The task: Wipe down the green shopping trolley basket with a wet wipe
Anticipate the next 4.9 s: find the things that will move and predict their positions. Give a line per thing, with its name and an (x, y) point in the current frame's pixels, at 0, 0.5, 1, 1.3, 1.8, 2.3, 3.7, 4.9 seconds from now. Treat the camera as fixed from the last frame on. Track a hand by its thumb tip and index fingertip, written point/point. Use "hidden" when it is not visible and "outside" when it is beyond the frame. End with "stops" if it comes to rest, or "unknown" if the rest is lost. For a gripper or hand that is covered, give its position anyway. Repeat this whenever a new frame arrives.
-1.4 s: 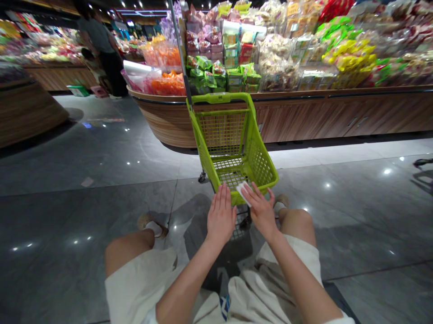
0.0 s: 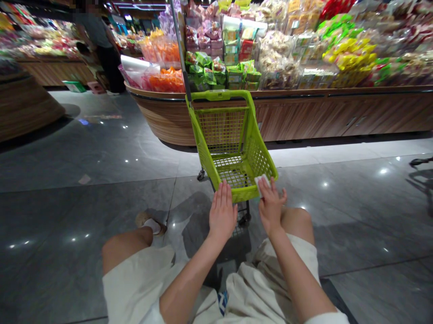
white wet wipe: (262, 184) (270, 181) (268, 181) (233, 189) (254, 184) (267, 182) (238, 187) (238, 186)
right hand: (262, 200)/(254, 180) (272, 197)/(265, 178) (273, 199)/(264, 179) (241, 205)/(232, 184) (256, 201)/(248, 181) (270, 199)/(263, 180) (246, 204)/(237, 184) (246, 201)/(236, 183)

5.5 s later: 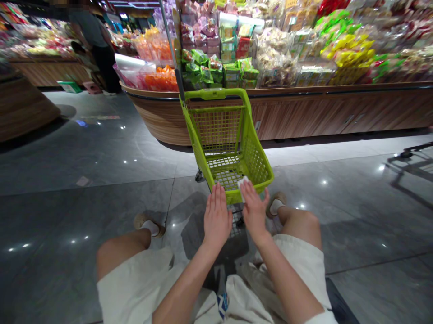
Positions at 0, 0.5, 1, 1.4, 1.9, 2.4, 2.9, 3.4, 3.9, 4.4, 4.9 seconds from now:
white wet wipe: (243, 184) (264, 180) (265, 180) (225, 189) (227, 189) (251, 188) (225, 197) (241, 191) (264, 184) (261, 186) (235, 193)
right hand: (248, 203)/(239, 183) (266, 198)/(258, 179) (270, 199)/(261, 180) (235, 209)/(221, 193) (239, 205)/(226, 187) (262, 201)/(250, 183) (234, 206)/(220, 191) (247, 204)/(238, 183) (265, 199)/(260, 177) (266, 199)/(257, 178) (250, 205)/(237, 187)

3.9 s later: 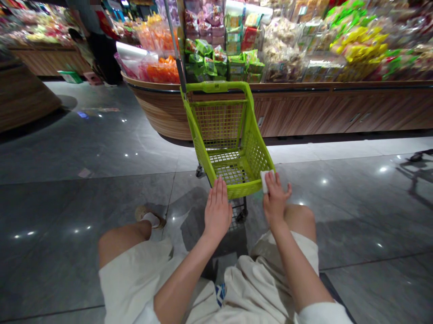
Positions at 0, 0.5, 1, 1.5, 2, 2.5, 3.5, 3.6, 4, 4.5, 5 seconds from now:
white wet wipe: (267, 180) (263, 182) (238, 188) (229, 189) (242, 185) (266, 180) (234, 189) (257, 184) (226, 189) (233, 188) (257, 180)
left hand: (229, 203)/(224, 181) (225, 203)/(222, 181) (223, 204)/(221, 182) (225, 204)/(223, 182) (228, 204)/(224, 182) (226, 205)/(221, 183) (220, 206)/(218, 184) (221, 206)/(219, 184) (222, 205)/(220, 183) stops
right hand: (267, 195)/(263, 173) (268, 195)/(260, 174) (252, 201)/(239, 183) (236, 204)/(223, 184) (249, 200)/(240, 179) (268, 194)/(263, 173) (247, 203)/(233, 185) (263, 199)/(253, 179) (235, 205)/(221, 186) (243, 202)/(231, 182) (259, 196)/(251, 175)

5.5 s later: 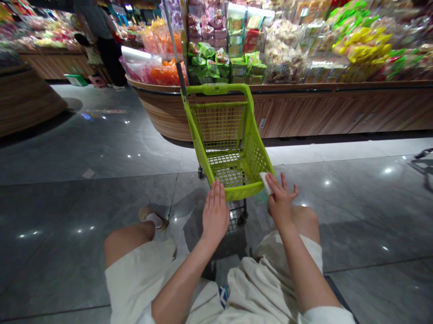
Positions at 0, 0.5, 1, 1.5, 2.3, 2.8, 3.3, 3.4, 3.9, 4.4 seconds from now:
white wet wipe: (266, 182) (254, 187) (229, 192) (231, 190) (242, 189) (232, 189) stops
right hand: (271, 195)/(263, 176) (263, 200)/(252, 181) (242, 206)/(229, 188) (238, 206)/(227, 187) (256, 202)/(243, 184) (242, 205)/(229, 188) (243, 203)/(231, 185) (245, 204)/(232, 187) (237, 204)/(225, 186) (240, 202)/(227, 185)

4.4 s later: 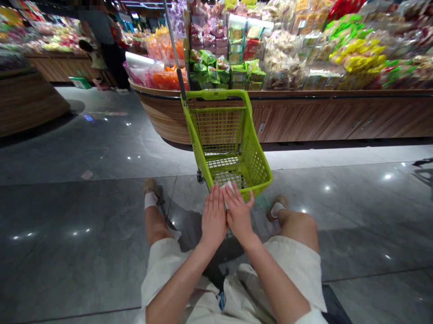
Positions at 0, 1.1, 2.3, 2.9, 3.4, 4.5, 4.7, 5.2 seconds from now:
white wet wipe: (228, 191) (241, 188) (244, 189) (246, 188) (263, 186) (267, 184) (231, 190) (249, 188)
right hand: (237, 206)/(225, 188) (246, 206)/(237, 186) (249, 204)/(240, 185) (250, 205)/(241, 186) (266, 203)/(258, 182) (269, 201)/(261, 181) (241, 207)/(230, 188) (252, 203)/(243, 184)

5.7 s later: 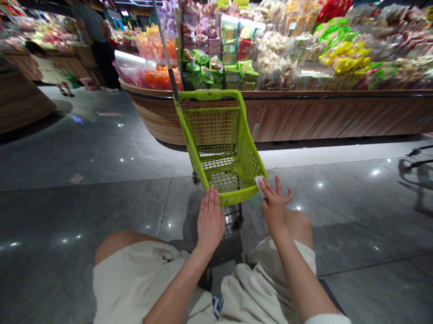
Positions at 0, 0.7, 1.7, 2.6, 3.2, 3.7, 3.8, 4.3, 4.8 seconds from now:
white wet wipe: (260, 184) (252, 186) (245, 190) (258, 185) (234, 195) (262, 187) (261, 187) (255, 189) (229, 198)
right hand: (265, 200)/(256, 181) (254, 201)/(245, 184) (256, 204)/(244, 187) (263, 202)/(255, 181) (237, 206)/(229, 187) (268, 200)/(259, 180) (262, 202)/(256, 180) (262, 201)/(251, 183) (241, 207)/(226, 192)

